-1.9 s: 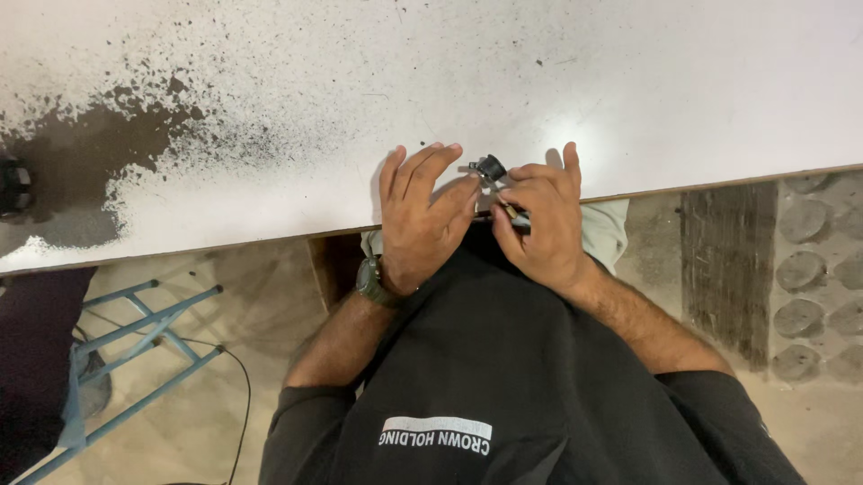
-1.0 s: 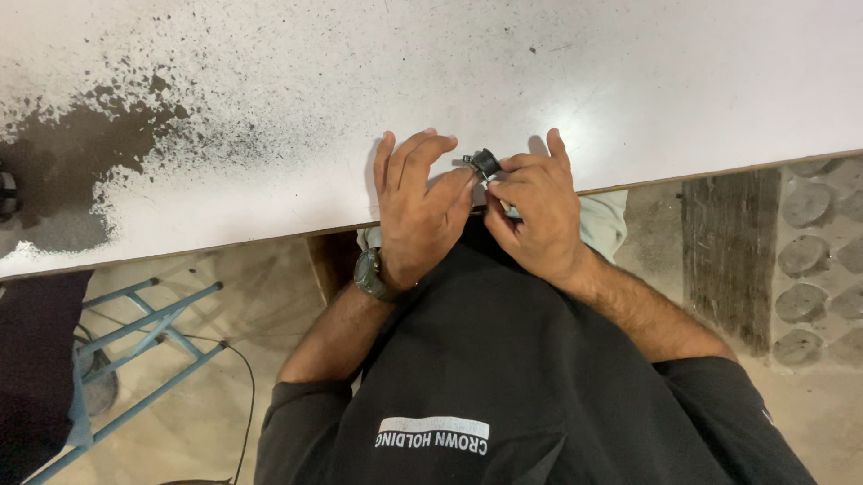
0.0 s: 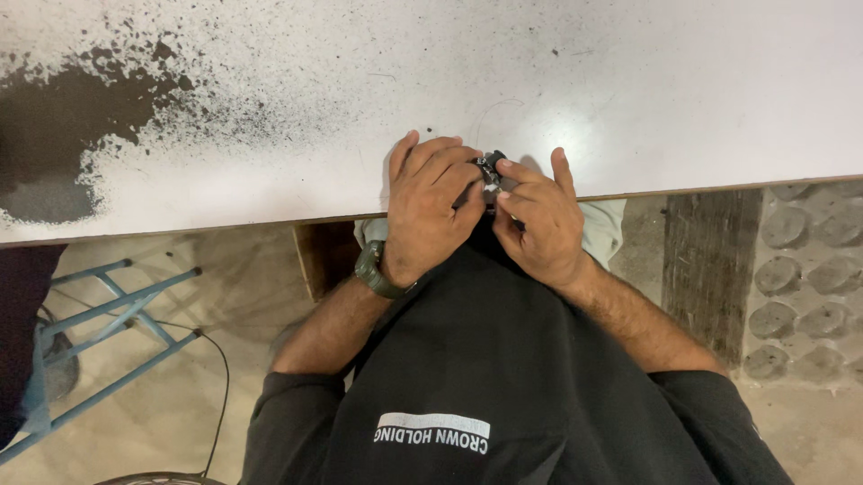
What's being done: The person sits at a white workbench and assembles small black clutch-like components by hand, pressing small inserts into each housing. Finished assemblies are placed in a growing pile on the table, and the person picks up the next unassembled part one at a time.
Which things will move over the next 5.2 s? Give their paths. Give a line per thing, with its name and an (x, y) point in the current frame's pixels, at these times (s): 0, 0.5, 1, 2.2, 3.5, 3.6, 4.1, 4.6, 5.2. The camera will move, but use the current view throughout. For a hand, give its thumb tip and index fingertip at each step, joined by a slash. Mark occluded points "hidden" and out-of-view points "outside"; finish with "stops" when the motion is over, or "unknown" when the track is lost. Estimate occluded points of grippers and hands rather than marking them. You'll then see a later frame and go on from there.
small black plastic part with metal core: (491, 168) (504, 159) (510, 158) (510, 161) hidden hidden hidden hidden hidden
small blade with taped handle: (504, 198) (517, 180) (533, 129) (524, 197) outside outside outside (465, 162) (555, 135)
black round stator with metal hub: outside outside outside outside outside outside outside outside (368, 81)
black round stator with metal hub: hidden hidden hidden hidden hidden hidden outside outside (369, 111)
left hand: (476, 185)/(478, 175) (476, 172)/(480, 144) (492, 155)/(495, 144) (489, 168)/(484, 164) (287, 222)/(276, 201) (310, 185)/(294, 161) (476, 124)/(480, 37) outside (398, 138)/(366, 51)
right hand: (504, 195)/(507, 198) (524, 186)/(514, 187) (507, 176)/(522, 145) (512, 195)/(519, 184) unknown

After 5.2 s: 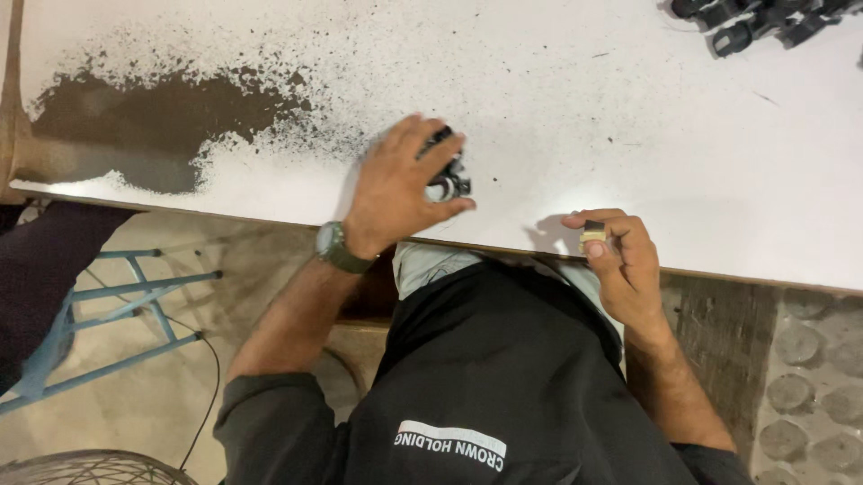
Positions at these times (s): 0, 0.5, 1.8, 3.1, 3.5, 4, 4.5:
small blade with taped handle: (593, 233) (609, 248) (590, 240) (581, 246) (581, 246) (584, 243) (604, 234)
black round stator with metal hub: (440, 159) (473, 147) (528, 231) (535, 229) stops
black round stator with metal hub: (445, 185) (450, 175) (422, 149) stops
left hand: (462, 209)/(452, 141) (472, 206)/(457, 105) (516, 235)/(517, 224) (552, 227)/(548, 219) (547, 224)/(544, 217) (548, 219)/(545, 212) (545, 216)/(540, 201)
right hand: (593, 239)/(592, 234) (609, 255)/(609, 252) (577, 235)/(591, 228) (570, 239)/(580, 231) (570, 239)/(579, 231) (574, 232)/(582, 227) (591, 232)/(605, 227)

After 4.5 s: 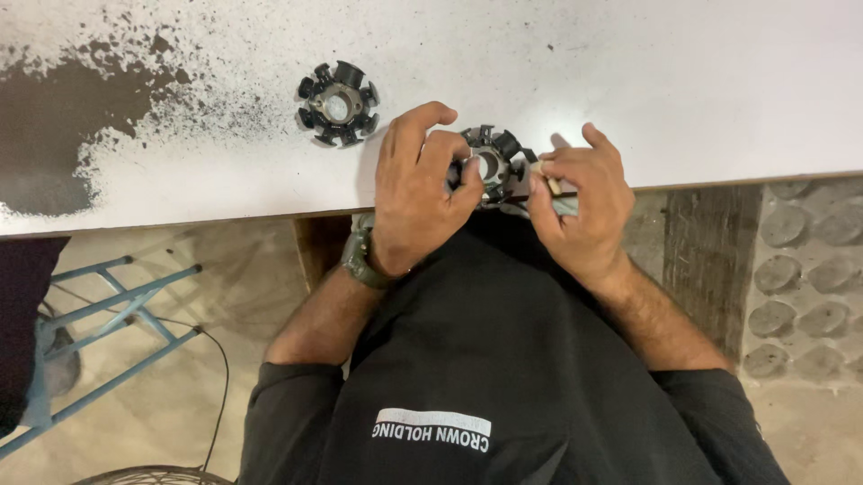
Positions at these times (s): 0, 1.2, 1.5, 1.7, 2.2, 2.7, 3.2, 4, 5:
small blade with taped handle: (543, 172) (546, 161) (541, 193) (538, 190) (537, 186) (531, 179) (538, 170) (532, 176) (527, 168)
black round stator with metal hub: (484, 166) (504, 168) (502, 168) (504, 166) (505, 162) (505, 158) (511, 155) stops
left hand: (474, 164)/(462, 149) (497, 162)/(502, 144) (490, 153)/(493, 137) (490, 154)/(492, 138) (490, 149)/(489, 139) (480, 153)/(481, 143) (497, 164)/(503, 143) (491, 147)/(491, 134) (483, 151)/(482, 141)
right hand: (531, 172)/(542, 165) (530, 163)/(540, 152) (520, 178)/(527, 171) (518, 173)/(526, 162) (519, 171)/(528, 163) (518, 170)/(527, 162) (526, 163)/(537, 155) (517, 172)/(529, 163) (515, 161)/(522, 156)

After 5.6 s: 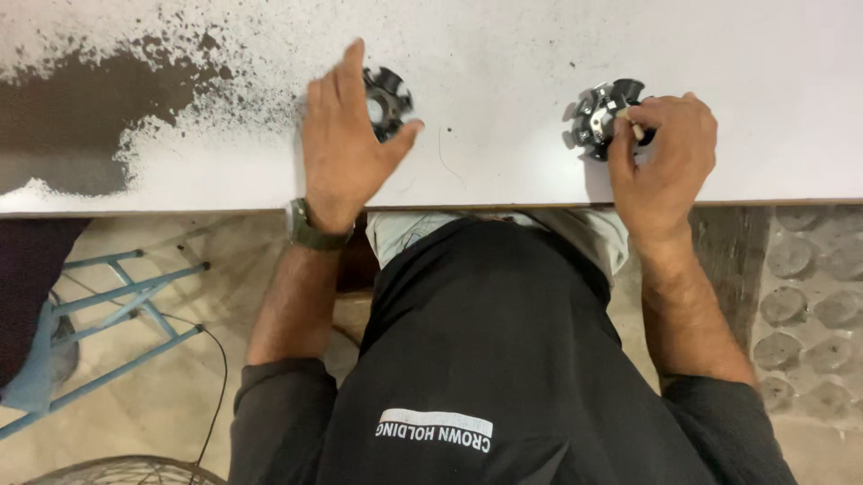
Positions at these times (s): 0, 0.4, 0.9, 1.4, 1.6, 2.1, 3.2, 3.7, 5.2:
small blade with taped handle: (634, 128) (543, 173) (504, 178) (501, 171) (505, 171) (495, 174) (497, 174) (516, 170) (509, 186)
black round stator with metal hub: (610, 119) (656, 77) stops
black round stator with metal hub: (378, 105) (466, 156) (465, 157) (468, 156) (470, 155) (468, 155) (473, 162) (475, 168) (480, 173)
left hand: (423, 133)/(357, 46) (480, 185)/(468, 144) (461, 160)/(461, 146) (474, 161)/(471, 151) (471, 160)/(466, 153) (470, 158)/(464, 155) (466, 161)/(461, 157) (467, 163)/(465, 138) (464, 164)/(463, 151)
right hand: (625, 127)/(631, 121) (546, 178)/(560, 166) (494, 174)/(499, 160) (493, 169)/(498, 157) (495, 169)/(500, 156) (494, 172)/(494, 159) (491, 174)/(492, 164) (509, 164)/(514, 157) (492, 179)/(499, 169)

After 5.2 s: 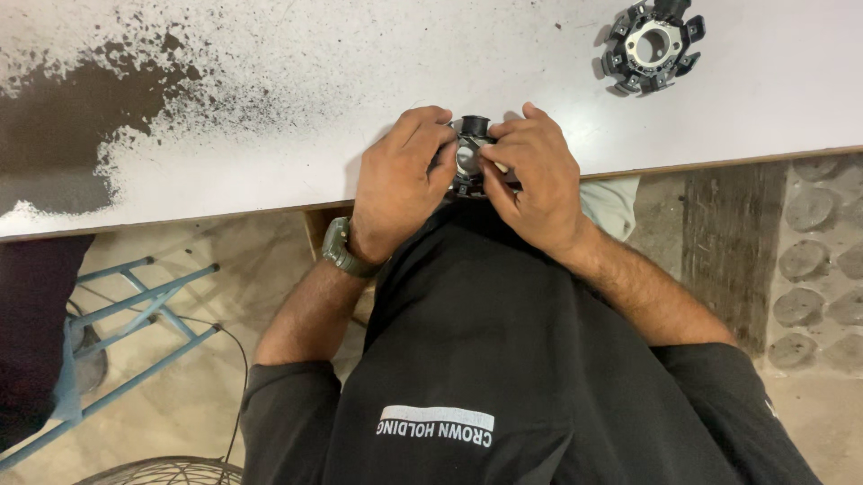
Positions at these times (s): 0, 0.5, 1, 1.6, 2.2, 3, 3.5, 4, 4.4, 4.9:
small blade with taped handle: (500, 167) (497, 172) (511, 167) (528, 165) (650, 25) (604, 108) (532, 139) (527, 157) (518, 152) (525, 149)
black round stator with metal hub: (469, 156) (469, 155) (491, 150) (510, 147) (633, 45) (651, 36) stops
black round stator with metal hub: hidden hidden (100, 72) (100, 72) (154, 41) (485, 105) (485, 109) (478, 115) stops
left hand: (452, 148)/(449, 135) (445, 153)/(442, 144) (466, 152)/(463, 139) (484, 153)/(482, 137) (230, 57)/(130, 3) (458, 163)/(467, 74) (489, 138)/(481, 112) (475, 139)/(470, 119) (477, 143)/(474, 128) (480, 136)/(472, 128)
right hand: (482, 161)/(487, 150) (482, 161)/(484, 153) (498, 151)/(501, 145) (519, 146)/(518, 143) (651, 54)/(657, 45) (599, 119)/(614, 108) (524, 142)/(531, 126) (511, 149)/(516, 133) (506, 146)/(510, 130) (507, 143)/(512, 124)

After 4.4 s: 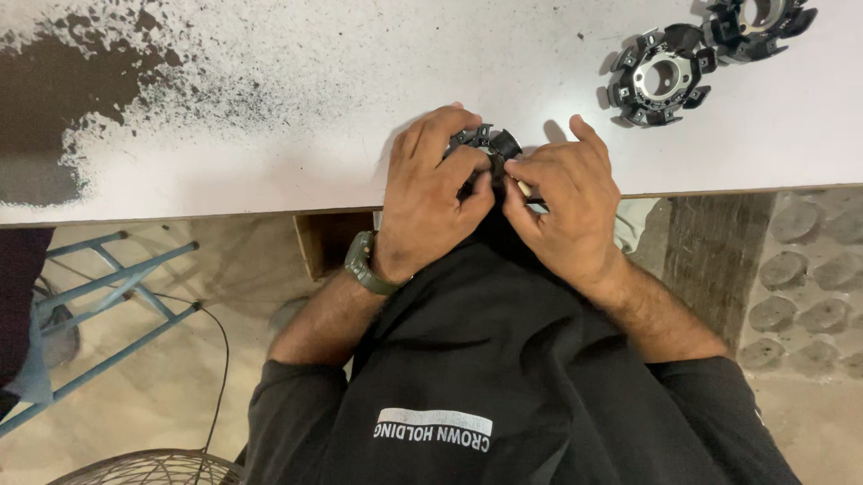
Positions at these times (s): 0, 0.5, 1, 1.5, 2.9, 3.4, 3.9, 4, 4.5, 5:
small blade with taped handle: (523, 189) (530, 187) (522, 200) (534, 173) (508, 193) (560, 137) (559, 167) (559, 167) (503, 169) (496, 174)
black round stator with metal hub: (484, 162) (485, 158) (480, 160) (488, 170) (489, 170) (563, 24) stops
black round stator with metal hub: hidden hidden hidden hidden (185, 12) outside (435, 109) (452, 142) (458, 155) (454, 158)
left hand: (482, 175)/(480, 161) (485, 166)/(477, 159) (482, 167)/(476, 160) (472, 150)/(473, 139) (462, 177)/(459, 165) outside (427, 152)/(409, 31) (426, 178)/(444, 66) (461, 168)/(456, 139) (454, 157)/(451, 142)
right hand: (510, 179)/(517, 167) (512, 178)/(520, 164) (508, 179)/(510, 172) (517, 167)/(528, 159) (501, 180)/(501, 178) (557, 141)/(566, 132) (556, 169)/(571, 165) (557, 171)/(574, 167) (497, 174)/(505, 162) (485, 167)/(489, 158)

